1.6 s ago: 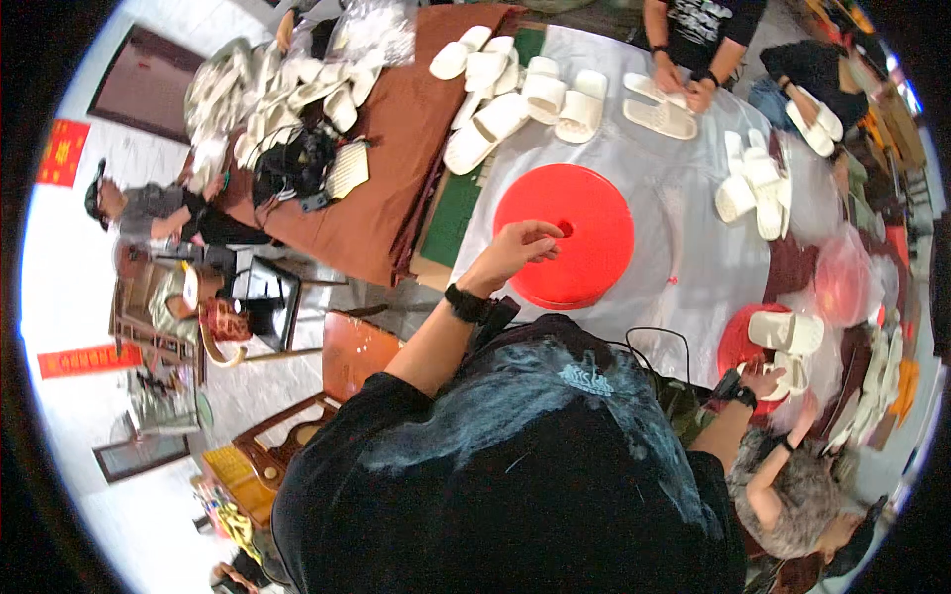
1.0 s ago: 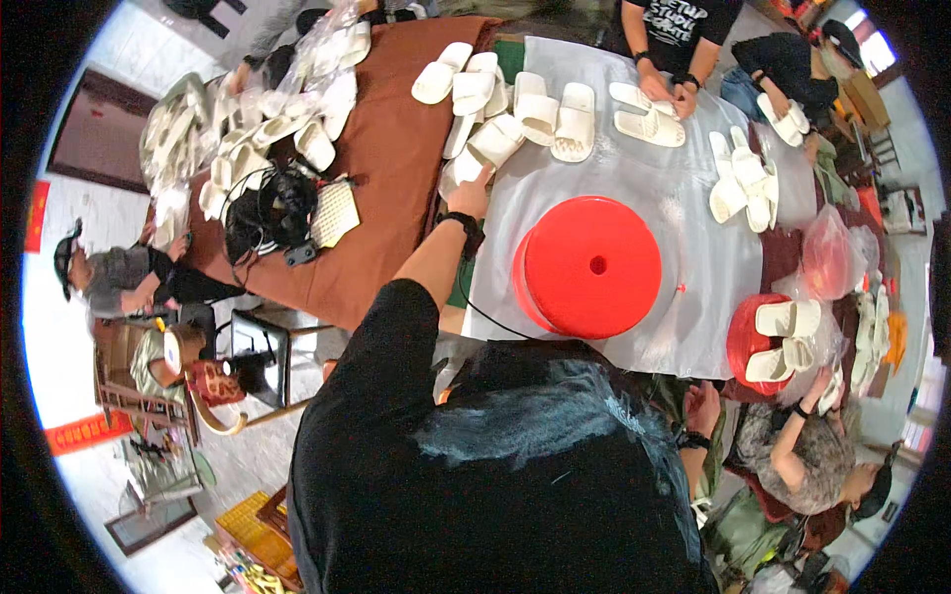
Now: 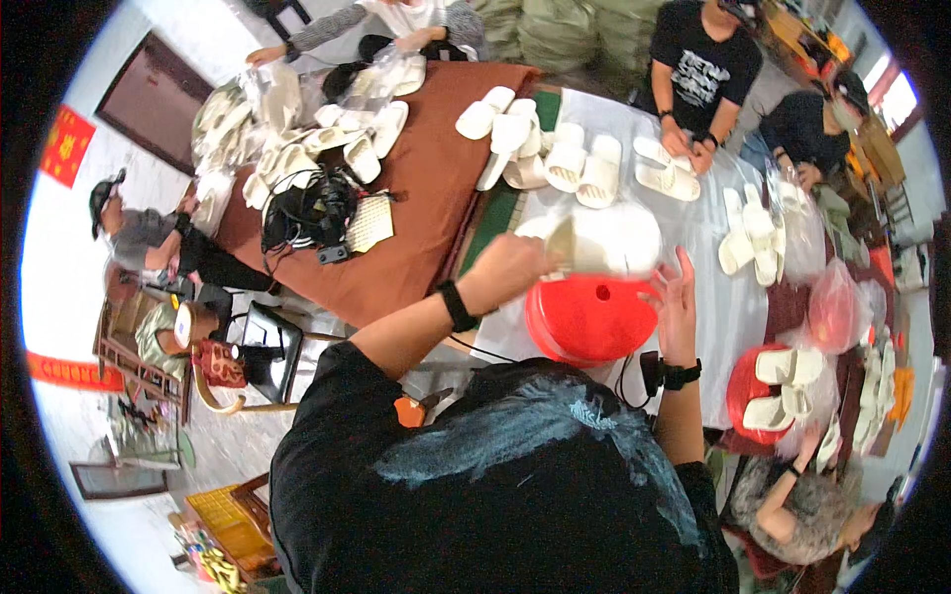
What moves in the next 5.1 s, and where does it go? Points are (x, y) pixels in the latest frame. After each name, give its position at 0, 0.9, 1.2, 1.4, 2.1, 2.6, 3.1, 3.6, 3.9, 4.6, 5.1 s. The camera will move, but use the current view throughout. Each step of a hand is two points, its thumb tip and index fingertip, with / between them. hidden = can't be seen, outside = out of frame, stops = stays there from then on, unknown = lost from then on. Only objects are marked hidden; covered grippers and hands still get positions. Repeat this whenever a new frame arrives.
white slide slipper: (587, 242) (601, 294) (605, 291) (602, 290) (601, 284) (615, 287) (609, 283) (616, 276) (608, 277) (613, 270) (610, 218)
white slide slipper: (614, 241) (627, 328) (633, 328) (632, 322) (639, 316) (652, 320) (648, 313) (660, 308) (650, 311) (661, 298) (724, 274)
left hand: (541, 266)/(545, 262) (621, 305)/(610, 257) (622, 302)/(613, 256) (615, 301)/(610, 253) (601, 298)/(597, 256) (598, 298)/(600, 250) (595, 289)/(590, 247) (594, 290)/(591, 239) (589, 293)/(593, 247) (568, 246)/(567, 245) (541, 203)/(541, 198)
right hand: (676, 278)/(680, 253) (676, 342)/(673, 328) (672, 351)/(678, 330) (680, 349)/(684, 330) (665, 352)/(671, 324) (660, 353)/(671, 324) (666, 340)/(660, 334) (676, 341)/(674, 336) (668, 343)/(663, 338) (675, 331)/(681, 313) (753, 342)/(756, 335)

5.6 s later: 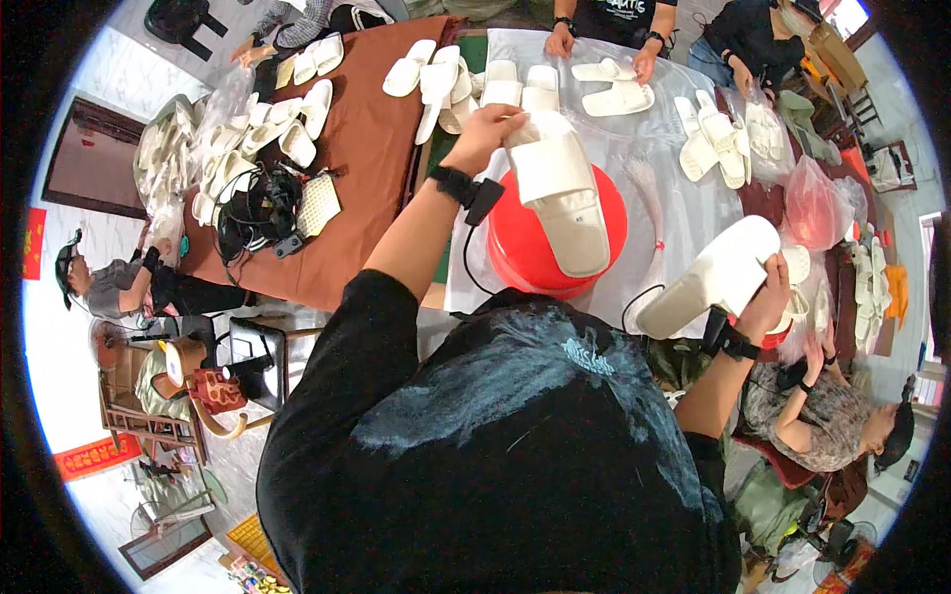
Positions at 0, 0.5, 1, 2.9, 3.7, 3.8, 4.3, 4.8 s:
white slide slipper: (560, 193) (568, 205) (572, 226) (593, 224) stops
white slide slipper: (712, 278) (627, 229) (424, 227) (531, 211) (551, 214) stops
left hand: (523, 118)/(526, 116) (551, 140)/(549, 129) (455, 229)/(456, 217) (501, 230)/(486, 227) (463, 254)/(459, 249) (459, 265)/(455, 261) (464, 293)/(462, 288) (485, 261)/(478, 275)
right hand: (773, 257)/(771, 249) (690, 169)/(684, 162) (558, 191)/(555, 184) (689, 269)/(689, 263) (650, 280)/(655, 283) (656, 277)/(663, 280) (653, 282)/(655, 284) (666, 273)/(663, 281)

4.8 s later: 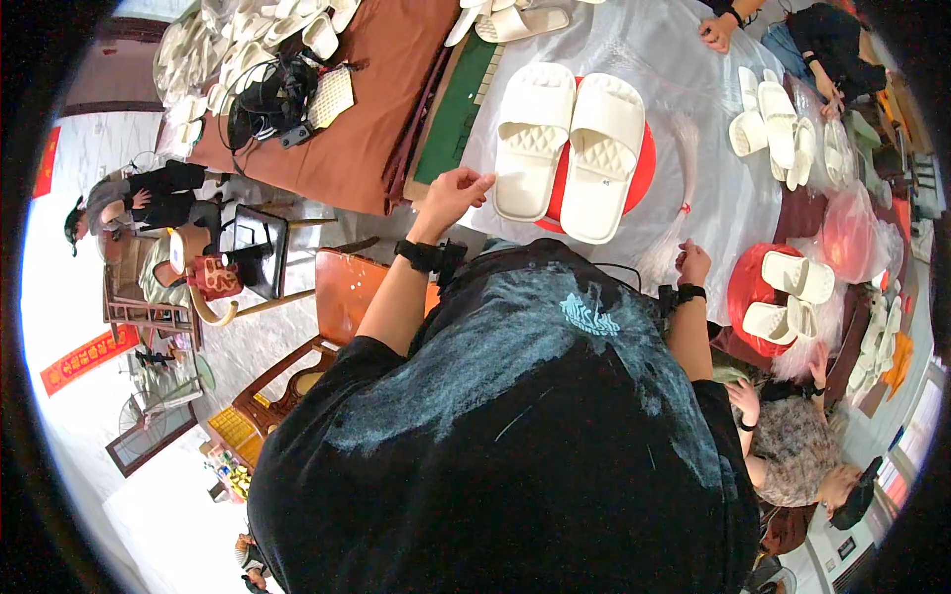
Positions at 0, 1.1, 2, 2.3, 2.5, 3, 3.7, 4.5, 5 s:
bundle of clear plastic ties with red band: (685, 206) (685, 206) (679, 161) (701, 176) (711, 175) (729, 179) (725, 189) (716, 177) (721, 178)
thin clear plastic tie: hidden hidden hidden hidden hidden hidden (693, 57) (392, 108) (456, 144)
left hand: (492, 178)/(483, 190) (634, 185)/(657, 160) (726, 227)/(716, 225) (657, 163)/(653, 173) (624, 143)/(632, 163) (657, 99)/(665, 96) (693, 53)/(690, 60) (360, 72)/(377, 68) (421, 103)/(445, 100)
right hand: (686, 239)/(680, 247) (741, 228)/(727, 233) (664, 197)/(669, 187) (681, 182)/(686, 181) (695, 175)/(698, 171) (719, 192)/(714, 181) (717, 203)/(710, 192) (728, 185)/(726, 166) (558, 217)/(531, 197)

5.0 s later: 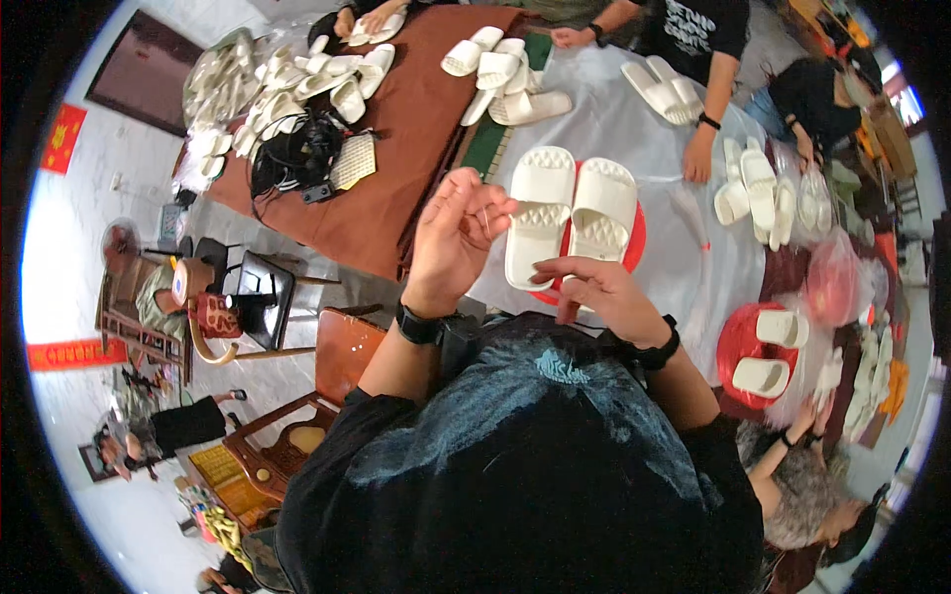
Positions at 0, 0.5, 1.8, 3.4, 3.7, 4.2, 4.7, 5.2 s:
white slide slipper: (600, 226) (600, 226) (600, 226) (602, 222) (602, 223) (607, 229) (608, 225) (593, 248)
thin clear plastic tie: (484, 218) (506, 201) (515, 233) hidden hidden hidden hidden (605, 169)
left hand: (458, 181)/(478, 180) (478, 171)/(492, 175) (515, 223)/(514, 227) (561, 144)/(550, 142) (604, 163)/(596, 156) (619, 172)/(609, 169) (613, 154)/(602, 150) (605, 175)/(596, 175)
right hand: (564, 285)/(541, 268) (565, 307)/(546, 292) (573, 324)/(578, 320) (579, 236)/(580, 233) (574, 234)/(579, 231) (577, 235)/(577, 230) (582, 234)/(583, 229) (611, 164)/(608, 167)

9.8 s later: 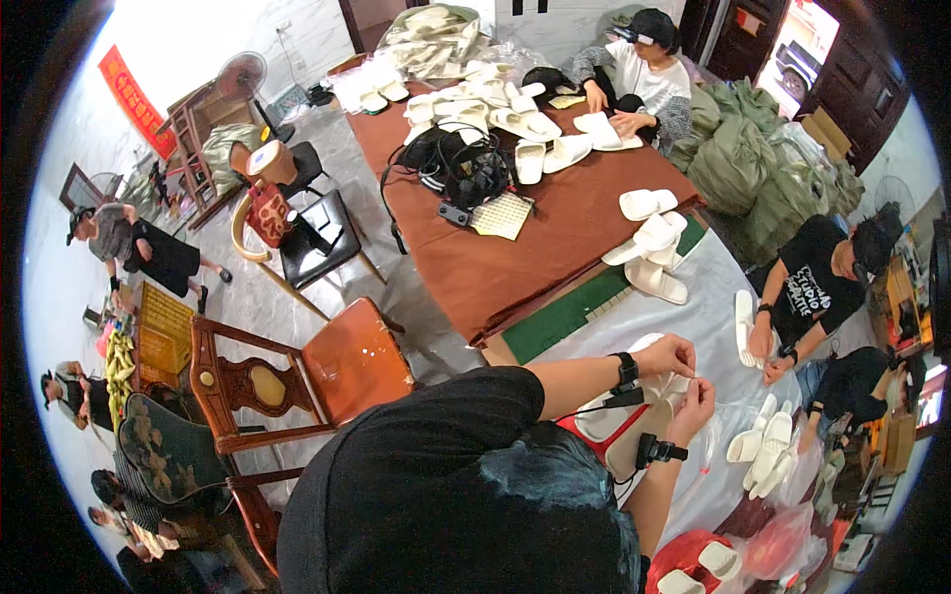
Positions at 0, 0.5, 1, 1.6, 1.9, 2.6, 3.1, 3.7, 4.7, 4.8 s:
left hand: (691, 376)/(690, 369) (691, 378)/(689, 373) (691, 378)/(690, 371) (686, 374)/(686, 373) (685, 373)/(686, 374) (682, 374)/(682, 375) (686, 372)/(685, 372) (686, 368)/(687, 367) (673, 381)/(671, 380) (677, 376)/(676, 377)

